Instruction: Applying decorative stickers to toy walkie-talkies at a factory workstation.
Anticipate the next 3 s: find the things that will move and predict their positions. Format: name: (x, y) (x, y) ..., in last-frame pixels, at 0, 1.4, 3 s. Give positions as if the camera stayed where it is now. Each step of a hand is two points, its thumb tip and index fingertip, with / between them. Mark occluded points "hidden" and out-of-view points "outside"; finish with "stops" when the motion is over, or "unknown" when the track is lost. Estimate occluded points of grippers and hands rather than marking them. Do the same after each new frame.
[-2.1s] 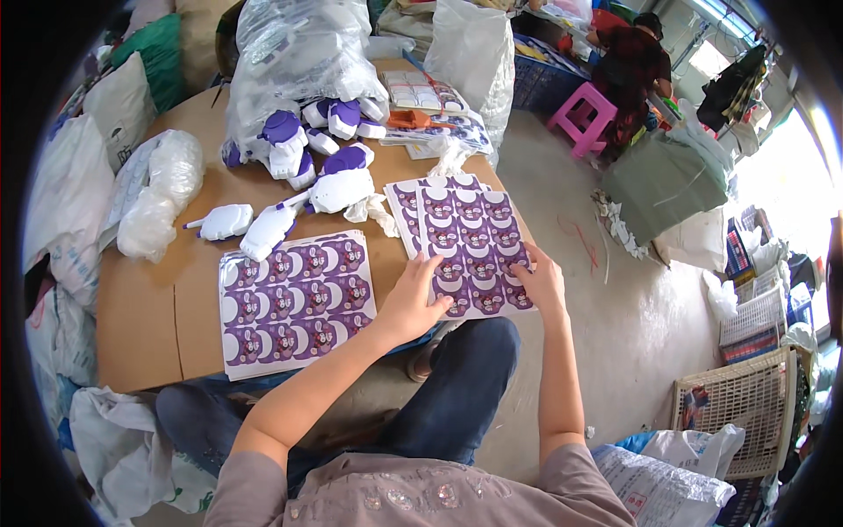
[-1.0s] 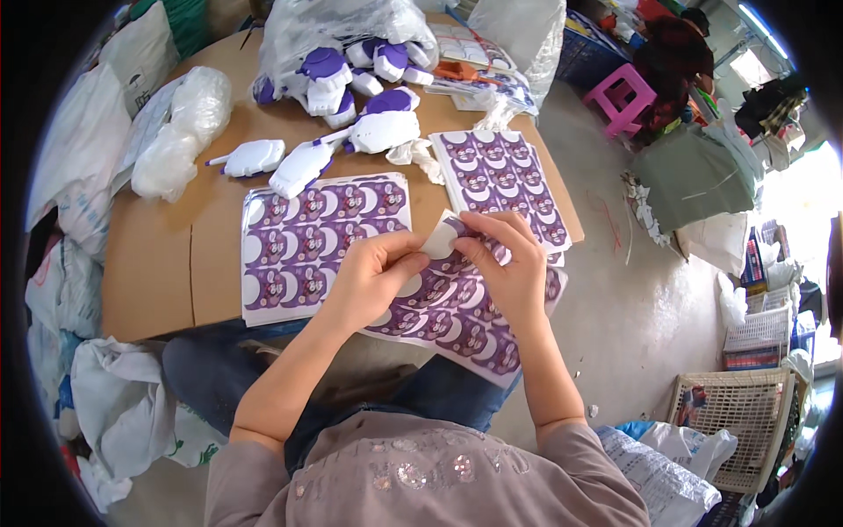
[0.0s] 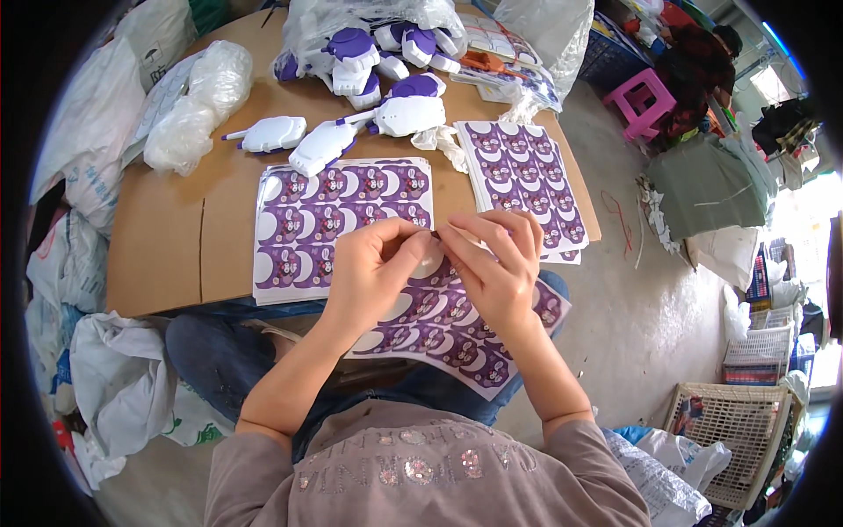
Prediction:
purple cartoon sticker: hidden (422, 251) (401, 314)
left hand: (422, 238)/(425, 242) (415, 237)/(411, 232) (377, 250)/(373, 252)
right hand: (452, 249)/(445, 231) (451, 256)/(438, 236) (421, 333)/(424, 315)

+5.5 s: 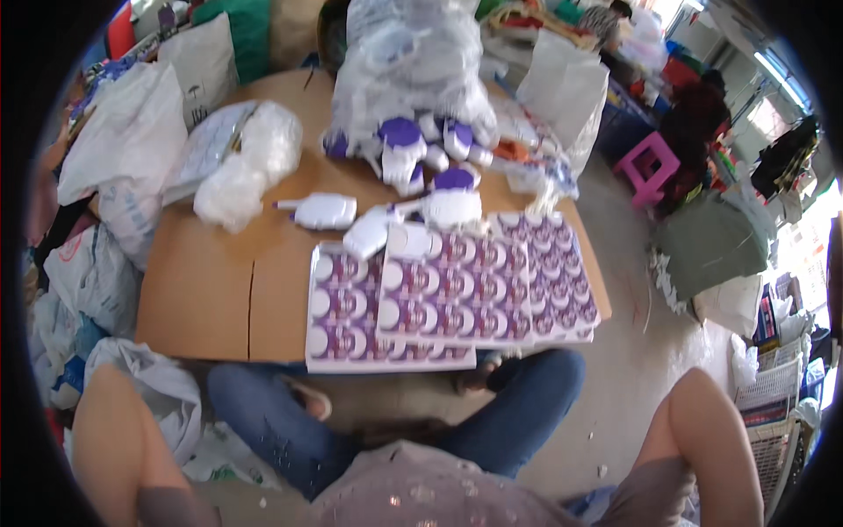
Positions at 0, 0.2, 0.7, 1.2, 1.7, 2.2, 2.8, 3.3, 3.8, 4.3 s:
purple cartoon sticker sheet: (454, 286) (454, 286) (454, 286) (456, 292) (460, 299) (453, 311) (450, 309) (444, 307) (444, 309) (421, 290)
purple cartoon sticker: hidden hidden (730, 243) (469, 179) (455, 177) (434, 223) hidden hidden hidden hidden
purple cartoon sticker: hidden hidden hidden hidden hidden hidden (442, 229) (450, 232) (459, 234) (473, 265)
left hand: outside outside (423, 272)/(424, 241) (429, 244)/(421, 233) (434, 237)/(433, 236) (415, 228)/(415, 233) (415, 231)/(418, 239) (408, 227)/(410, 238) (407, 224)/(414, 234) (382, 224)/(380, 236)

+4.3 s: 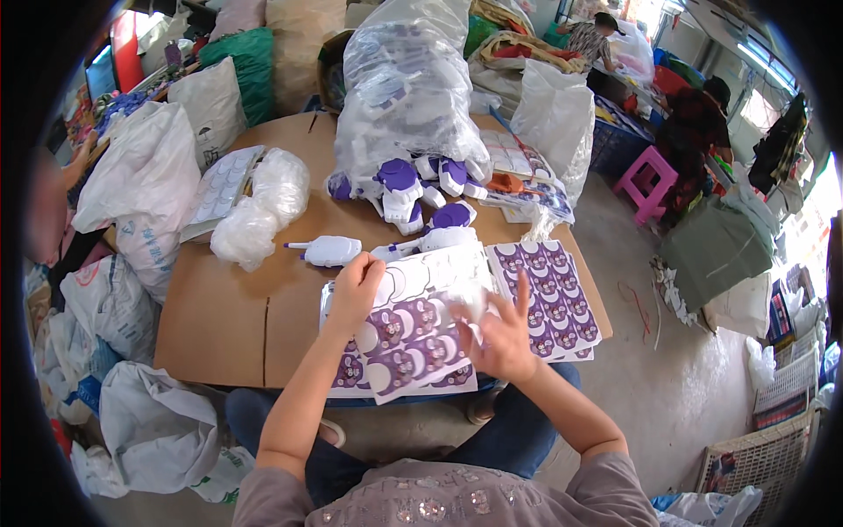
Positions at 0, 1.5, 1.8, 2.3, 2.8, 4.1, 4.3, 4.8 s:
purple cartoon sticker sheet: (421, 323) (438, 357) (436, 371) (426, 371) (442, 382) (421, 364) (434, 366) (438, 367)
purple cartoon sticker: hidden (564, 211) (577, 206) (523, 268) (501, 306) hidden hidden hidden
purple cartoon sticker: (466, 298) (486, 219) (507, 212) (514, 303) (500, 336) (450, 270) stops
left hand: (383, 263)/(382, 274) (438, 326)/(445, 300) (446, 317)/(449, 292) (437, 298)/(433, 293) (435, 294)/(435, 300) (418, 295)/(418, 302) (428, 297)/(428, 302) (427, 293)/(426, 300)
right hand: (465, 321)/(459, 293) (484, 313)/(561, 234) (493, 309)/(573, 231) (470, 302)/(472, 259) (469, 314)/(474, 281) (460, 323)/(452, 309) (469, 320)/(464, 314) (467, 319)/(463, 294)

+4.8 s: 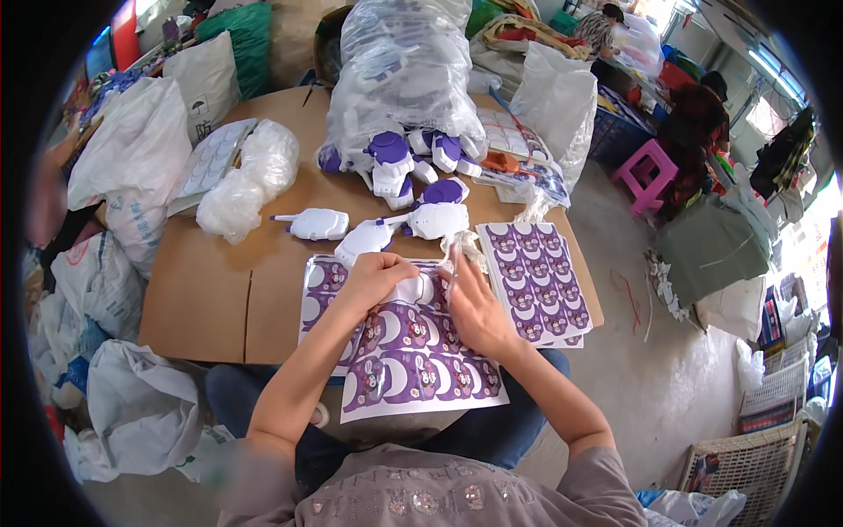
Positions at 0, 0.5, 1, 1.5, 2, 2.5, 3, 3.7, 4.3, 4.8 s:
purple cartoon sticker sheet: (421, 347) (415, 334) (417, 331) (420, 332) (529, 297) (520, 286) stops
purple and white toy walkie-talkie: (365, 241) (365, 241) (365, 241) (365, 241) (365, 241) (356, 244) (305, 241) (340, 296) (351, 293) (347, 296)
purple cartoon sticker: hidden hidden hidden (514, 283) (720, 339) (695, 324) (615, 256) (492, 218) stops
purple cartoon sticker: (440, 245) (441, 245) (437, 254) (507, 303) (691, 285) (656, 285) (553, 233) (426, 221) (437, 225) (434, 226)
purple cartoon sticker: hidden hidden hidden (477, 312) (607, 318) (586, 328) (482, 303) (360, 333) stops
left hand: (414, 269)/(413, 276) (414, 300)/(409, 262) (429, 324)/(417, 272) (435, 334)/(415, 272) (545, 254)/(544, 250) (418, 237)/(409, 207) (307, 249)/(307, 226) (357, 354)/(310, 250) (371, 352)/(317, 253) (367, 353)/(313, 254)
right hand: (455, 298)/(450, 271) (451, 288)/(440, 263) (451, 294)/(440, 273) (476, 317)/(486, 290) (637, 327)/(701, 343) (594, 332)/(671, 327) (494, 307)/(596, 270) (389, 321)/(499, 246) (395, 317)/(500, 251) (393, 320)/(494, 252)

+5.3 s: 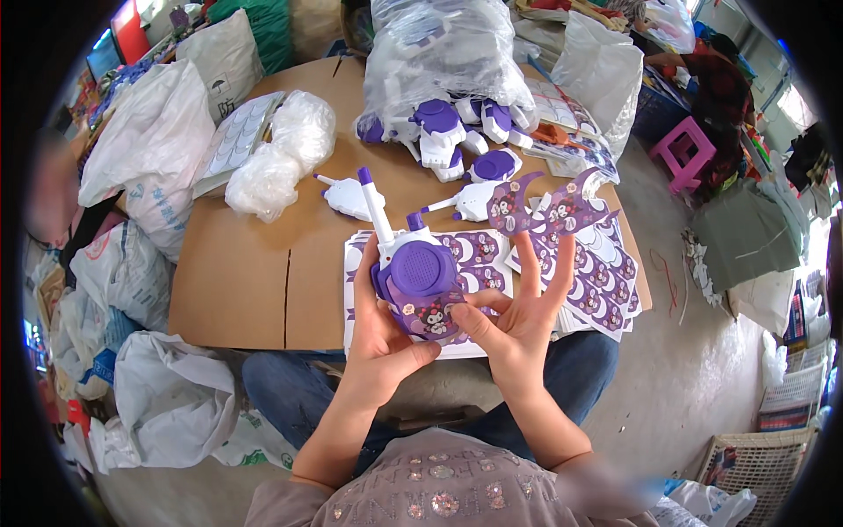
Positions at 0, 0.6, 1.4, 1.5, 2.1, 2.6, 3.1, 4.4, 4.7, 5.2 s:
purple and white toy walkie-talkie: (420, 283) (418, 284) (400, 278) (396, 279) (399, 306) (288, 313) (169, 380) hidden hidden hidden
purple and white toy walkie-talkie: (476, 200) (476, 200) (476, 200) (476, 200) (476, 200) (476, 200) (476, 200) (443, 347) (407, 306) (404, 300)
purple cartoon sticker: (574, 208) (565, 208) (567, 223) (604, 210) (519, 147) (503, 156) (519, 151) (476, 115) (603, 180) (541, 205)
purple cartoon sticker: (512, 207) (510, 207) (545, 249) (564, 195) (457, 153) (411, 175) (440, 181) (370, 156) (471, 204) (421, 314)
purple cartoon sticker: (429, 316) (427, 316) (408, 308) (404, 307) (405, 336) (293, 339) hidden hidden hidden hidden
left hand: (437, 345)/(373, 235) (435, 342)/(370, 237) (417, 343)/(368, 241) (410, 348)/(372, 244) (376, 314)/(373, 269) (241, 317)/(243, 299) (148, 395)/(151, 393) (416, 390)/(419, 293) (404, 369)/(371, 262) (405, 359)/(356, 260)
right hand: (463, 308)/(569, 237) (458, 308)/(562, 235) (450, 312)/(548, 252) (451, 325)/(582, 235) (436, 291)/(518, 172) (418, 258)/(495, 182) (453, 227)/(512, 171) (403, 266)/(483, 141) (479, 279)/(581, 210) (449, 323)/(542, 240)

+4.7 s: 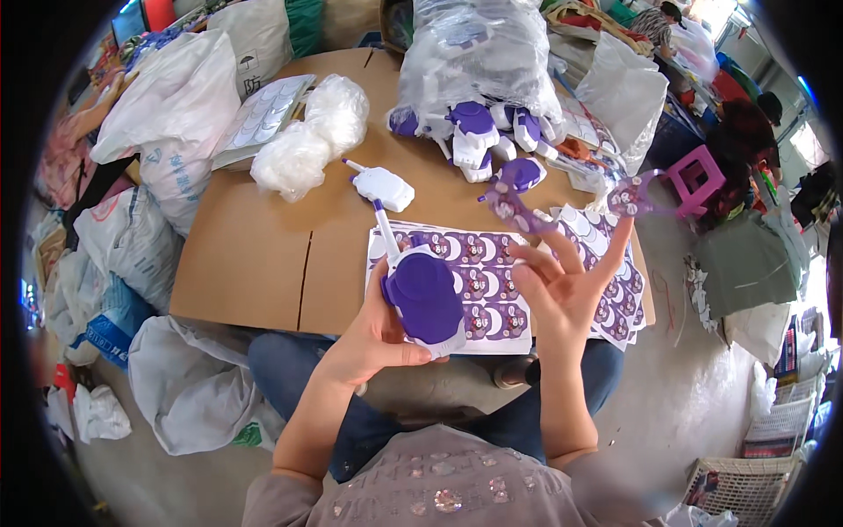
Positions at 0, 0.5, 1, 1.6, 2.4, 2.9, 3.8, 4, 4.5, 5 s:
purple and white toy walkie-talkie: (424, 299) (422, 293) (422, 295) (423, 297) (418, 297) (420, 298) (413, 290) (425, 304) (393, 321) (180, 377)
purple cartoon sticker: (634, 196) (575, 213) (580, 218) (567, 210) (552, 208) (548, 207) (542, 197) (497, 185) (450, 171) (381, 137)
purple cartoon sticker: (511, 204) (451, 305) (434, 322) (433, 326) (429, 327) (431, 327) (424, 321) (430, 335) (391, 346) (187, 387)
left hand: (431, 358)/(403, 250) (432, 348)/(390, 246) (427, 349)/(385, 243) (424, 353)/(383, 247) (424, 356)/(382, 245) (425, 356)/(383, 246) (415, 323)/(391, 253) (409, 320)/(402, 266) (357, 300)/(370, 276) (153, 365)/(156, 370)
right hand: (516, 274)/(609, 222) (479, 316)/(570, 245) (464, 327)/(568, 247) (463, 326)/(559, 241) (459, 325)/(550, 235) (459, 326)/(546, 236) (450, 313)/(548, 217) (437, 334)/(503, 213) (426, 286)/(457, 201) (387, 212)/(385, 151)

